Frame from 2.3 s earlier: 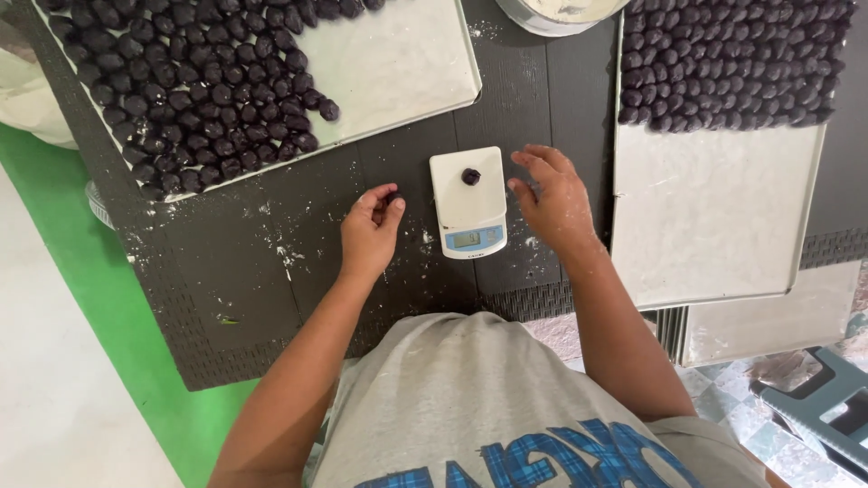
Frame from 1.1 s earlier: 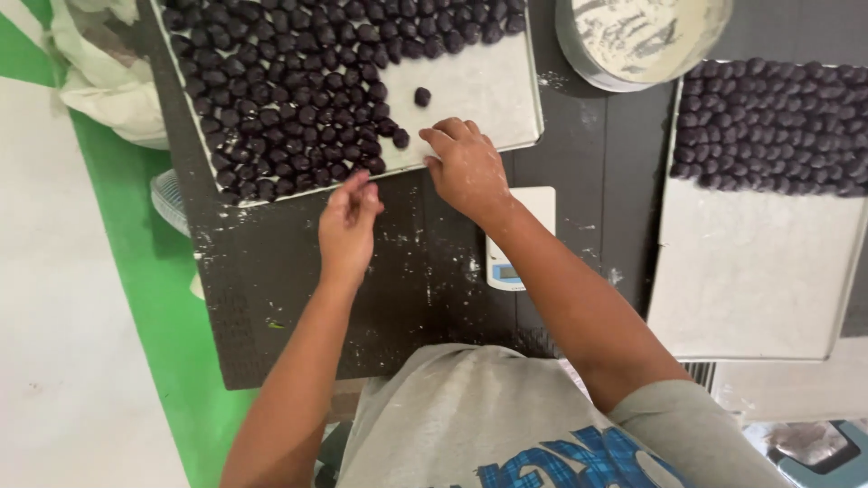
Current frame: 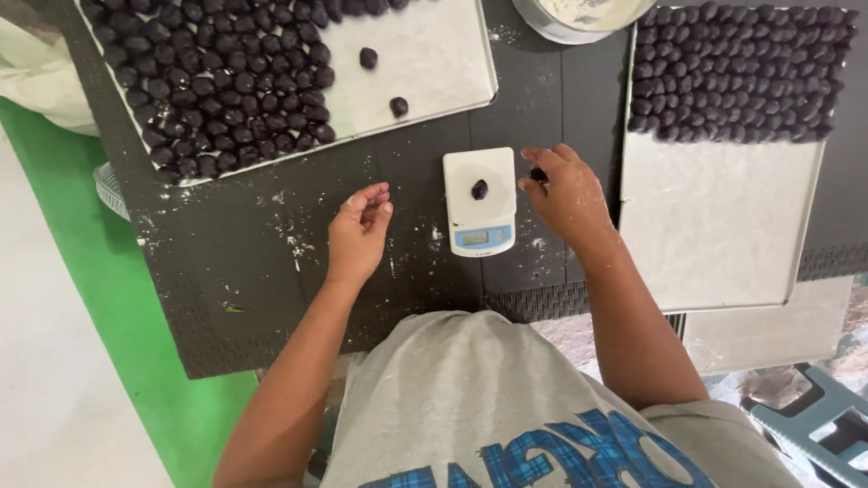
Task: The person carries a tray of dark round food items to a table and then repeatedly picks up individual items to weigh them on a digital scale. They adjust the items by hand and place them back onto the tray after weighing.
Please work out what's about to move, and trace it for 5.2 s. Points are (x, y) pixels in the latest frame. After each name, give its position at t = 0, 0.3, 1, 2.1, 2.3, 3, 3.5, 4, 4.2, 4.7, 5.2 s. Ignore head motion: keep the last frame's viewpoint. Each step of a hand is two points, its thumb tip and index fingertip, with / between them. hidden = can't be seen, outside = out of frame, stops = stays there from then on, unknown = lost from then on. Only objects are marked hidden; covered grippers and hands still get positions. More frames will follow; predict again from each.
dark purple dough ball: (368, 58) (368, 58) (368, 58) (345, 43) (341, 40) hidden hidden hidden hidden hidden hidden
dark purple dough ball: (479, 190) (479, 190) (435, 159) (299, 132) hidden hidden hidden hidden hidden hidden hidden
dark purple dough ball: (538, 175) (542, 181) (487, 179) hidden hidden hidden hidden hidden hidden hidden hidden
left hand: (386, 207)/(385, 188) (415, 212)/(412, 194) (446, 166)/(430, 148) (307, 142)/(297, 116) (294, 156)/(288, 135) (297, 178)/(291, 156) (278, 215)/(274, 196) (270, 225)/(267, 203) (274, 227)/(273, 206) stops
right hand: (525, 184)/(527, 158) (529, 192)/(530, 169) (481, 193)/(479, 169) (371, 67)/(358, 54) (346, 56)/(340, 25) (354, 92)/(343, 47) (365, 141)/(360, 112) (344, 146)/(345, 107) (345, 140)/(346, 105) (324, 66)/(333, 33) (291, 4)/outside

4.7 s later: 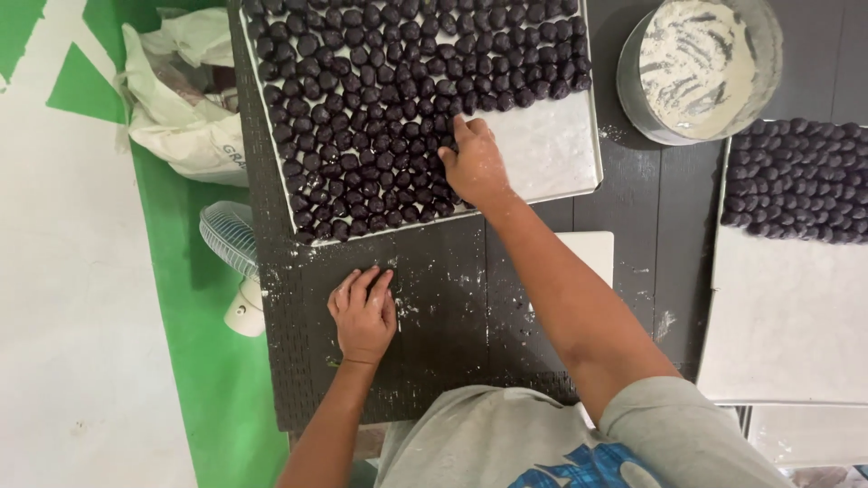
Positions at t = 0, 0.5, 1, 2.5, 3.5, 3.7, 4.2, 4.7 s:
dark purple dough ball: hidden hidden hidden hidden (645, 193) (505, 140) (459, 104) hidden
dark purple dough ball: hidden hidden hidden hidden (715, 238) (561, 211) (458, 138) hidden
left hand: (385, 291)/(391, 272) (384, 290)/(390, 275) (383, 292)/(390, 275) (637, 254)/(662, 241) (648, 200)/(642, 182) (503, 149)/(506, 133) (467, 111)/(458, 98) (475, 198)/(476, 192)
right hand: (445, 148)/(456, 120) (438, 101)/(472, 50) (424, 94)/(440, 34) (722, 239)/(719, 215) (704, 245)/(714, 225) (552, 221)/(555, 199) (460, 150)/(465, 127) (461, 143)/(462, 121)

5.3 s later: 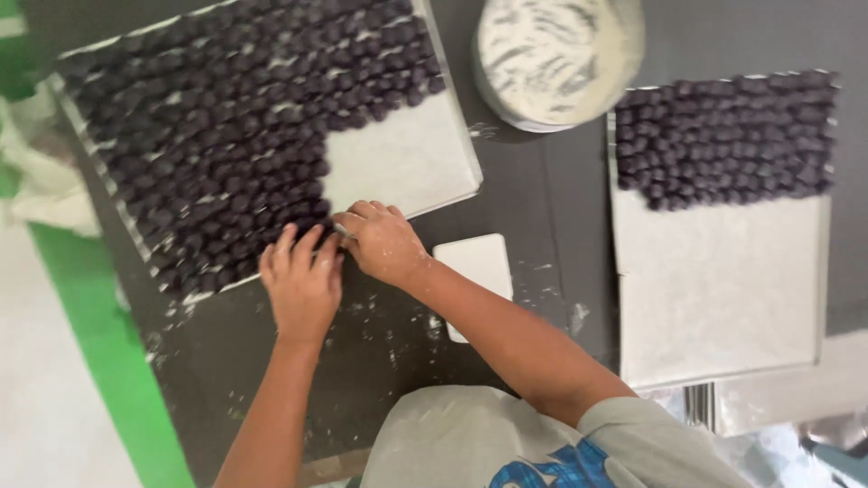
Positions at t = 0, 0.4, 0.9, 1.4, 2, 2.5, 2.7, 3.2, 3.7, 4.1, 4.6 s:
dark purple dough ball: hidden hidden hidden (352, 250) (463, 296) (471, 289) (471, 289) (432, 317) (373, 303) (326, 293) (329, 266)
left hand: (342, 255)/(336, 236) (363, 263)/(343, 239) (335, 239)/(331, 237) (371, 240)/(340, 241) (478, 288)/(470, 286) (415, 298)/(412, 300) (419, 301)/(415, 303) (374, 306)/(398, 289) (342, 283)/(404, 249) (308, 281)/(327, 265) (312, 279)/(317, 261)
right hand: (346, 240)/(337, 220) (586, 212)/(595, 194) (560, 247)/(565, 236) (540, 267)/(544, 255) (567, 271)/(570, 259) (550, 273)/(555, 262) (507, 285)/(499, 261) (435, 331)/(424, 312) (345, 419)/(297, 349) (412, 124)/(419, 94) (420, 133)/(430, 124)

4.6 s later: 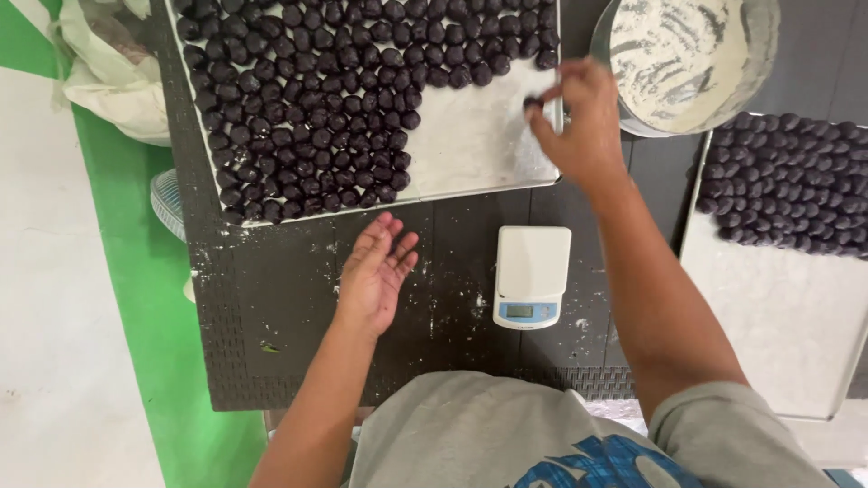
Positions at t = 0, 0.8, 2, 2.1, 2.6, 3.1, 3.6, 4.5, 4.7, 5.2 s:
dark purple dough ball: (404, 225) (413, 188) stops
dark purple dough ball: (532, 104) (528, 268) (528, 292) (530, 296) (545, 258) (545, 258) (545, 258) (612, 245) (593, 241) (497, 121)
dark purple dough ball: hidden hidden (555, 64) (555, 64) (555, 64) (559, 133) (563, 201) (519, 249) stops
left hand: (385, 234)/(389, 217) (363, 223)/(370, 212) (527, 292)/(522, 288) (528, 298)/(524, 297) (438, 282)/(437, 268) (407, 277)/(417, 276) (465, 271)/(472, 269) (481, 285)/(482, 277) (475, 285)/(476, 276) (464, 283)/(465, 276)
right hand: (532, 110)/(544, 103) (577, 264)/(584, 246) (526, 305)/(528, 283) (526, 311)/(527, 287) (540, 176)/(548, 147) (527, 75)/(541, 69) (552, 211)/(556, 190) (630, 254)/(630, 238) (602, 263)/(604, 246) (527, 211)/(543, 164)

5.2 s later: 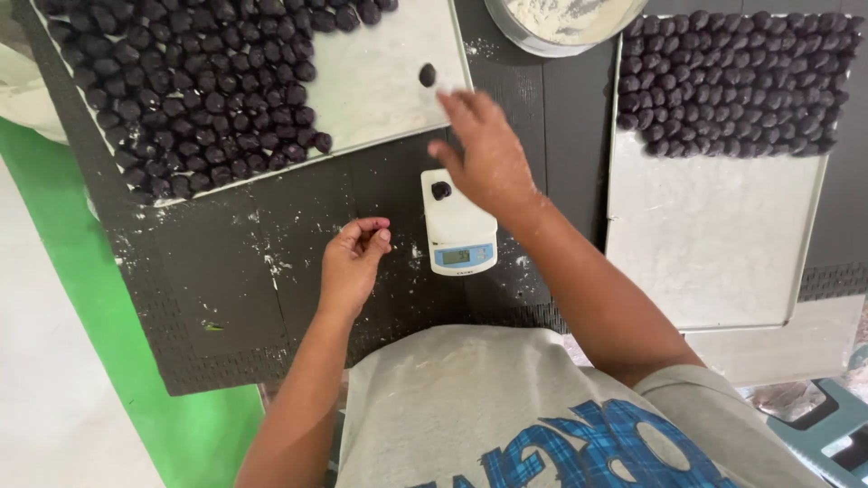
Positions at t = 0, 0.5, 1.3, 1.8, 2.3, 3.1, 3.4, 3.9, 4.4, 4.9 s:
dark purple dough ball: (441, 190) (393, 147) hidden hidden hidden hidden hidden hidden hidden hidden
dark purple dough ball: hidden hidden hidden hidden hidden hidden (429, 79) (459, 213) (459, 213) (441, 226)
left hand: (386, 231)/(389, 225) (348, 235)/(351, 227) (328, 222)/(329, 213) (337, 212)/(338, 202) (322, 227)/(324, 218) (314, 227)/(319, 219) (331, 226)/(334, 217) (402, 228)/(403, 218) (420, 225)/(421, 217) (451, 228)/(443, 223)
right hand: (432, 145)/(440, 92) (386, 162)/(383, 138) (379, 82)/(377, 43) (329, 126)/(324, 111) (322, 165)/(323, 158) outside (433, 92)/(431, 74) (511, 187)/(509, 156) (495, 212)/(494, 185) (446, 228)/(452, 221)

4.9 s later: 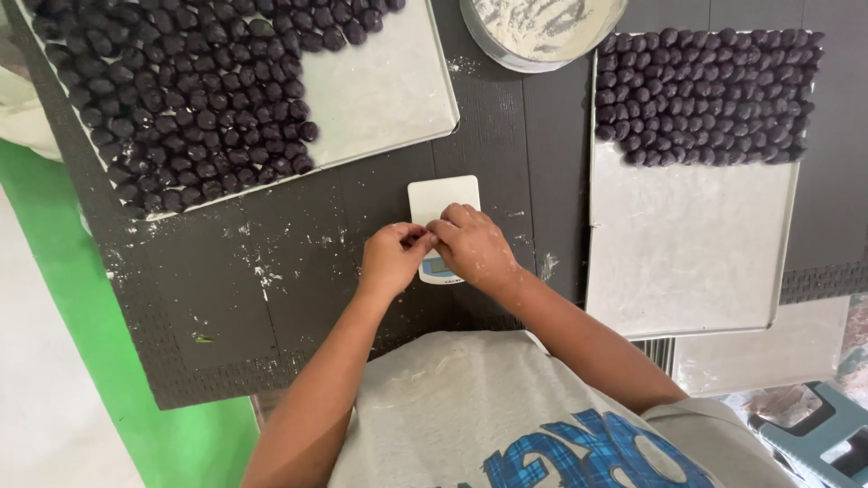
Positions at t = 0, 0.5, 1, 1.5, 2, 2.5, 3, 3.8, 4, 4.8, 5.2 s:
dark purple dough ball: (426, 236) (428, 223) (375, 186) (322, 147) (311, 151) stops
dark purple dough ball: hidden hidden hidden hidden hidden (397, 93) (441, 203) (441, 203) (437, 198) (383, 205) hidden
left hand: (435, 237)/(428, 233) (388, 228)/(388, 228) (316, 244)/(322, 235) (304, 233)/(314, 232) (303, 241)/(311, 236) (305, 239)/(313, 234) (333, 217)/(348, 218) (393, 263)/(391, 252) (390, 250)/(389, 241) (290, 238)/(299, 236) (270, 248)/(275, 240)
right hand: (430, 237)/(436, 231) (421, 230)/(419, 214) (344, 151)/(336, 142) (315, 173)/(320, 136) (390, 41)/outside (405, 109)/(405, 86) (491, 206)/(490, 184) (443, 223)/(429, 183) (438, 212)/(435, 199) (381, 174)/(368, 194) (344, 103)/(350, 101)

